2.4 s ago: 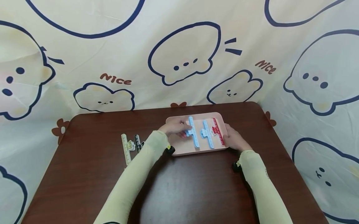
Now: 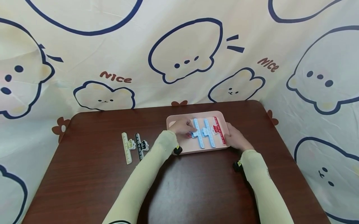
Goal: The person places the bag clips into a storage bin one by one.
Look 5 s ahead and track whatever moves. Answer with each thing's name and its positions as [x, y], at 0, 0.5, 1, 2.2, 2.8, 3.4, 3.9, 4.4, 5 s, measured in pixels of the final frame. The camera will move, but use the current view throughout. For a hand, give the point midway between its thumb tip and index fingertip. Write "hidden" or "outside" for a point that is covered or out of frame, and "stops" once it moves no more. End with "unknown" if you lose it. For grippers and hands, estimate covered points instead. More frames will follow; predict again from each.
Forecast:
black bag clip: [140, 146] [140, 146] [140, 146] [140, 146] [140, 146] [142, 150] [143, 148] [146, 146] [148, 139]
left hand: [191, 131] [191, 131] [191, 131] [188, 128] [164, 128] [145, 147] [144, 145] [145, 144] [144, 136]

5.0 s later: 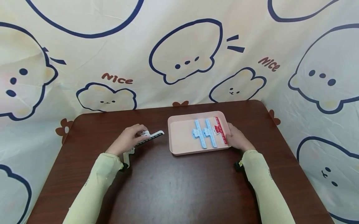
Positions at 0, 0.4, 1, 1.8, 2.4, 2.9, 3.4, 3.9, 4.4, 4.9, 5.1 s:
black bag clip: [148, 139] [149, 134] [152, 131] [162, 132] [169, 133] [173, 135] [179, 132] [183, 132] [186, 134] stops
left hand: [145, 137] [143, 132] [146, 128] [154, 129] [161, 130] [167, 131] [173, 129] [178, 130] [181, 130] stops

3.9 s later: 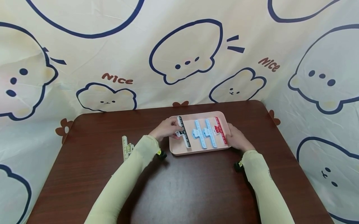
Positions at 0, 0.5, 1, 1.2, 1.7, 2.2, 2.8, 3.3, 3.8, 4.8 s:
left hand: [178, 130] [181, 130] [182, 131] [182, 131] [183, 133] [183, 133] [183, 133] [183, 134] [184, 134] [166, 121]

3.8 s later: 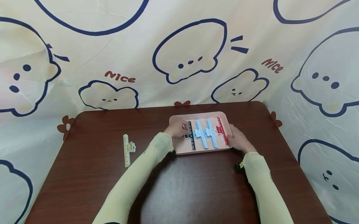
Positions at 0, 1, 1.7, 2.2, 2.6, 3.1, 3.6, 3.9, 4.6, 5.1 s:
pale yellow-green bag clip: [128, 150] [128, 150] [128, 150] [131, 150] [139, 142] [146, 136] [153, 133] [159, 132] [169, 132] [174, 130]
left hand: [186, 133] [168, 121] unknown

